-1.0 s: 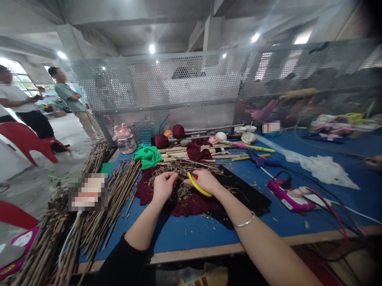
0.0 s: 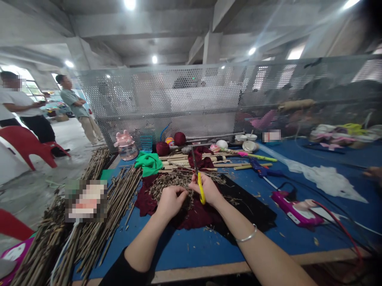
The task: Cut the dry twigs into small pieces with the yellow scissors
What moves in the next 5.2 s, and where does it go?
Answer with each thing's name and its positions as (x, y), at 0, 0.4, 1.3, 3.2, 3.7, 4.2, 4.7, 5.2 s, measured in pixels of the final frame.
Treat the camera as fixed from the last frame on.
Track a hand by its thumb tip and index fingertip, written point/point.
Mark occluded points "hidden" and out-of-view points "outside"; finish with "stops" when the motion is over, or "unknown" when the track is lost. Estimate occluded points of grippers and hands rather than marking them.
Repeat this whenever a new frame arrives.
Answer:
yellow-handled scissors: (199, 178) (197, 178) (189, 192) (209, 175) (199, 186) (205, 178) (203, 177) (196, 188)
left hand: (187, 191)/(190, 193) (187, 191)/(189, 192) (175, 178)/(175, 178) unknown
right hand: (188, 185)/(192, 180) (187, 187)/(191, 182) (181, 200)/(185, 187) (199, 177)/(205, 177) (199, 192)/(198, 187) (196, 185)/(200, 180) (193, 180)/(199, 179) (187, 194)/(195, 193)

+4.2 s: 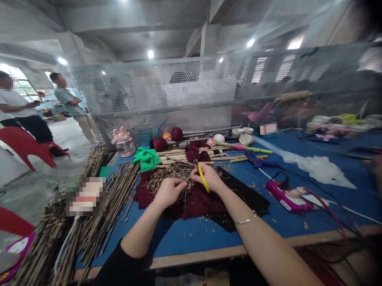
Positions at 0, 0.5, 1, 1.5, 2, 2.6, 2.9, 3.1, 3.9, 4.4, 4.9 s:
yellow-handled scissors: (201, 171) (199, 170) (192, 181) (196, 180) (195, 180) (195, 182) (194, 186) (195, 182) (189, 180) (197, 172) (193, 174)
left hand: (186, 183)/(187, 189) (179, 172)/(181, 177) (176, 173)/(179, 175) (171, 172)/(173, 169) (170, 172)/(171, 168) (174, 173)/(173, 175) (174, 173)/(173, 174) (174, 173)/(172, 172) (185, 178)/(182, 174) (186, 182)/(186, 184) (175, 173)/(174, 173)
right hand: (192, 178)/(196, 173) (189, 173)/(196, 172) (184, 187)/(191, 186) (187, 188)/(194, 184) (186, 185)/(197, 186) (187, 188)/(197, 188) (187, 191)/(193, 187) (188, 186)/(197, 187) (179, 186)/(183, 178) (185, 177)/(189, 171) (183, 179)/(189, 177)

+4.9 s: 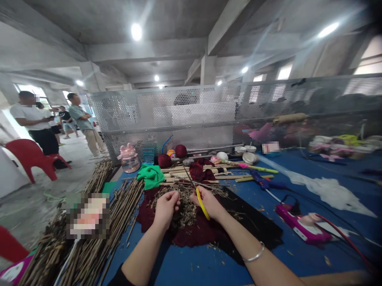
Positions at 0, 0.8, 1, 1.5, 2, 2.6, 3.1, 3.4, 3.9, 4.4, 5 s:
yellow-handled scissors: (198, 194) (197, 203) (195, 205) (195, 205) (210, 184) (212, 181) (215, 178) (203, 188) (208, 186) (207, 187) (203, 193)
long dry twig: hidden hidden hidden hidden (205, 177) (200, 168) (212, 172) (197, 173) (198, 180) (198, 188) (192, 200)
left hand: (180, 193)/(179, 193) (177, 191)/(170, 192) (178, 192)/(171, 193) (177, 192)/(170, 193) (183, 198)/(181, 201) (181, 195)/(179, 194) (191, 200)/(184, 186) (189, 198)/(189, 197) (197, 207)/(197, 210) (196, 209)/(192, 221) (185, 197)/(186, 195)
right hand: (188, 199)/(194, 197) (188, 207)/(193, 199) (187, 208)/(194, 203) (188, 208)/(195, 204) (216, 190)/(214, 187) (210, 184)/(212, 180) (202, 185)/(203, 183) (192, 194)/(193, 190) (195, 189)/(200, 188) (197, 191)/(200, 190) (192, 204)/(194, 201)

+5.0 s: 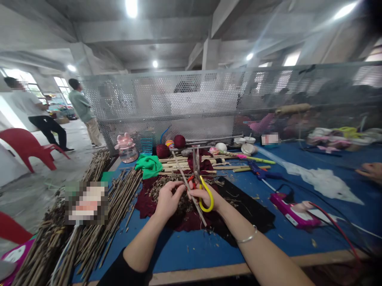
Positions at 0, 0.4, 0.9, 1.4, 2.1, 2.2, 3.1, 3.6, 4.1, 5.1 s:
yellow-handled scissors: (201, 182) (206, 176) (201, 181) (202, 180) (208, 175) (209, 174) (213, 173) (210, 176) (203, 179) (208, 175)
long dry twig: (189, 188) (202, 193) (195, 193) (198, 194) (197, 175) (199, 174) (205, 169) (199, 172) (194, 176) (189, 180)
left hand: (182, 186)/(184, 184) (178, 183)/(178, 182) (178, 181)/(178, 190) (176, 183)/(177, 193) (192, 196)/(190, 204) (191, 194)/(189, 204) (192, 195)/(192, 185) (188, 188)/(186, 190) (190, 197)/(192, 200) (186, 192)/(189, 186)
right hand: (190, 192)/(192, 190) (197, 186)/(198, 183) (201, 196)/(199, 191) (196, 191)/(197, 186) (194, 178)/(198, 179) (195, 177)/(199, 178) (197, 175)/(203, 177) (196, 177)/(200, 178) (191, 181)/(196, 182) (208, 173)/(204, 183)

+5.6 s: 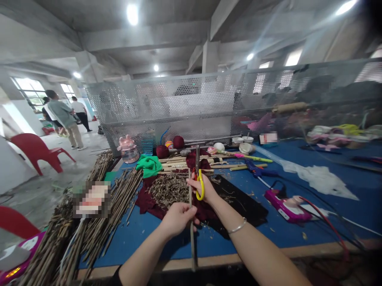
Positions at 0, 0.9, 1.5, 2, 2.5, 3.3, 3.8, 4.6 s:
yellow-handled scissors: (199, 175) (191, 180) (193, 180) (193, 180) (191, 183) (190, 187) stops
long dry twig: (192, 216) (187, 214) (182, 214) (182, 215) (185, 211) (187, 214) (189, 216) (189, 217)
left hand: (197, 204)/(196, 215) (184, 181)/(186, 183) (176, 180)/(176, 180) (178, 177)/(179, 177) (179, 181)/(180, 179) (180, 182)/(180, 180) (182, 184)/(182, 182) (183, 184)/(182, 184)
right hand: (187, 180)/(193, 179) (180, 189)/(186, 185) (184, 182)/(190, 184) (186, 180)/(190, 184) (184, 184)/(188, 180) (182, 191)/(184, 182) (182, 193)/(187, 187) (180, 189)/(186, 195)

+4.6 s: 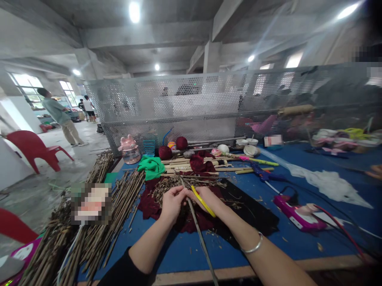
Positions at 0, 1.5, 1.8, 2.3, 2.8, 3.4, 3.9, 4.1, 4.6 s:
left hand: (189, 189)/(187, 188) (187, 188)/(187, 186) (189, 190)/(191, 188) (189, 190)/(189, 188) (190, 190)/(190, 195) (190, 190)/(190, 192) (189, 190)/(189, 197) (189, 190)/(189, 197) (187, 189)/(187, 194)

